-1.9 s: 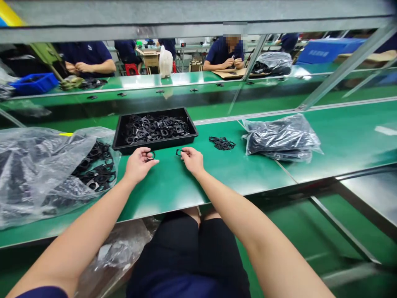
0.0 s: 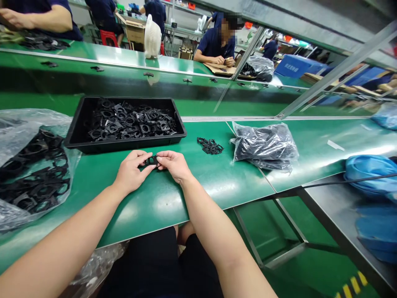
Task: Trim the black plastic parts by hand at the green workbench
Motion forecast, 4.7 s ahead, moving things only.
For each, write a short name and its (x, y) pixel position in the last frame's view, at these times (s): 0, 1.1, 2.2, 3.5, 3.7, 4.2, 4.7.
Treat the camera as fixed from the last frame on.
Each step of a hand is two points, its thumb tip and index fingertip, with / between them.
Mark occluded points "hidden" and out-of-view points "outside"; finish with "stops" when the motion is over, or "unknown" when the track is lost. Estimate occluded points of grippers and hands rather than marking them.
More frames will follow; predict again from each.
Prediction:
left hand: (154, 165)/(154, 154) (155, 165)/(155, 155) (149, 157)/(149, 156) (150, 156)/(155, 160) (148, 155)/(152, 157) (151, 159)/(155, 160) (153, 162)/(156, 162)

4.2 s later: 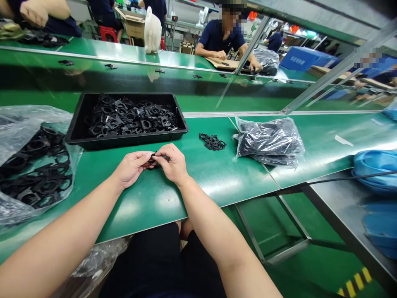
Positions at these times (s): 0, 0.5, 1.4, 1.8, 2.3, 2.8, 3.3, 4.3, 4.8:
left hand: (152, 154)/(156, 156) (154, 157)/(157, 158) (151, 155)/(153, 149) stops
right hand: (154, 156)/(155, 157) (155, 155)/(158, 154) (155, 155)/(158, 156) (157, 152)/(156, 150) (155, 154)/(157, 152) (156, 154)/(155, 155) (156, 154)/(157, 156) (158, 150)/(158, 150) (155, 155)/(157, 146)

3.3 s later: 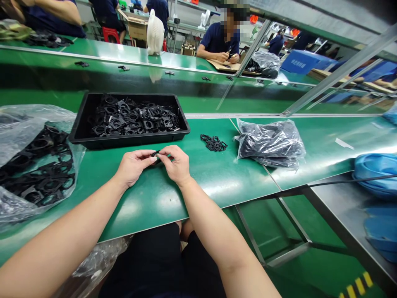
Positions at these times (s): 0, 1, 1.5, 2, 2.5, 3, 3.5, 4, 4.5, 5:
small black plastic ring frame: (156, 155) (157, 158) (157, 153) (157, 154) (157, 154) (157, 156) (156, 154) (154, 154) (154, 157) (162, 98)
black plastic plate with round hole: (156, 157) (156, 161) (156, 156) (156, 156) (156, 155) (156, 156) (154, 155) (153, 157) (153, 161) (162, 98)
left hand: (157, 159)/(155, 151) (157, 157)/(155, 148) (156, 155)/(154, 150) (157, 157)/(155, 154) (157, 157)/(155, 154) (157, 159)/(156, 156) (153, 157)/(155, 155) (151, 154)/(146, 143) (154, 158)/(147, 150) (148, 149)/(145, 145)
right hand: (159, 154)/(159, 156) (161, 151)/(161, 150) (157, 155)/(159, 146) (161, 153)/(159, 154) (160, 153)/(159, 156) (160, 154)/(160, 156) (160, 150)/(161, 151) (157, 155)/(159, 153) (156, 158)/(161, 158) (173, 117)/(175, 120)

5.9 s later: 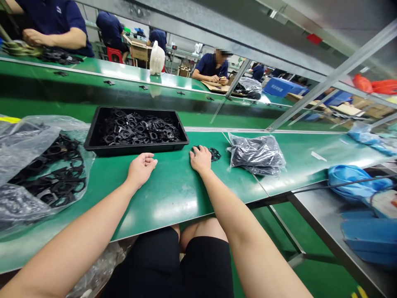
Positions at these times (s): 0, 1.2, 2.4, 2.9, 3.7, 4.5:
small black plastic ring frame: hidden (192, 155) (165, 158) (163, 163) (163, 162) (165, 166)
black plastic plate with round hole: hidden hidden (152, 164) (158, 163) (157, 163) (160, 167)
left hand: (159, 160)/(155, 156) (77, 158)/(75, 155) (157, 159)/(156, 158) (160, 159)/(157, 154) (164, 167)/(161, 159) (166, 170)/(166, 162)
right hand: (193, 152)/(195, 147) (191, 155)/(193, 156) (167, 156)/(168, 154) (163, 163)/(165, 160) (166, 163)/(166, 159) (166, 166)/(165, 159)

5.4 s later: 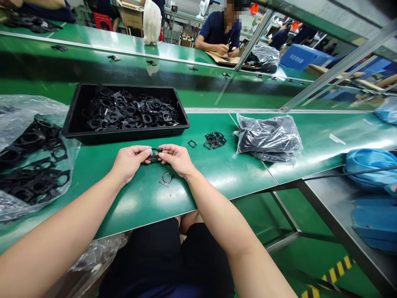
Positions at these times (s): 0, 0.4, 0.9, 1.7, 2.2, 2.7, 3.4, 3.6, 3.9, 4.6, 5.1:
left hand: (154, 150)/(152, 149) (154, 151)/(152, 150) (152, 151)/(151, 146) (153, 150)/(151, 145) (156, 151)/(157, 146) (154, 151)/(159, 151) (159, 158)/(161, 155) (156, 154)/(159, 147) (156, 153)/(159, 147) (152, 148)/(158, 156) (159, 156)/(158, 150)
right hand: (158, 155)/(158, 148) (157, 156)/(157, 149) (157, 156)/(157, 150) (157, 157)/(158, 150) (163, 149)/(163, 151) (160, 153)/(160, 150) (160, 155)/(164, 157) (161, 153)/(165, 147) (160, 152)/(162, 153) (161, 153)/(158, 146) (161, 153)/(160, 148)

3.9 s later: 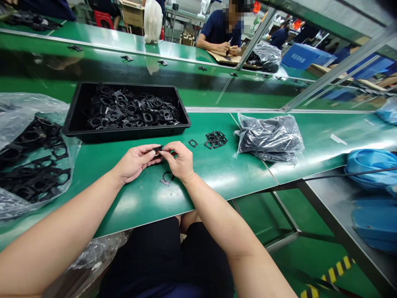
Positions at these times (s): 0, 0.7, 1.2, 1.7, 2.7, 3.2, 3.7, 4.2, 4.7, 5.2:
left hand: (156, 152)/(160, 146) (153, 147)/(159, 155) (160, 155)/(159, 149) (159, 156)/(158, 144) (158, 156)/(158, 152) (158, 158)/(161, 155) (158, 155)/(158, 152) (159, 160)/(161, 159) (158, 157)/(158, 152) (156, 152)/(151, 141)
right hand: (161, 151)/(163, 152) (162, 152)/(159, 145) (161, 152)/(161, 147) (163, 150)/(159, 149) (162, 152)/(159, 153) (162, 154)/(161, 156) (162, 153)/(160, 153) (161, 155)/(163, 157) (160, 151)/(163, 147) (160, 154)/(161, 152)

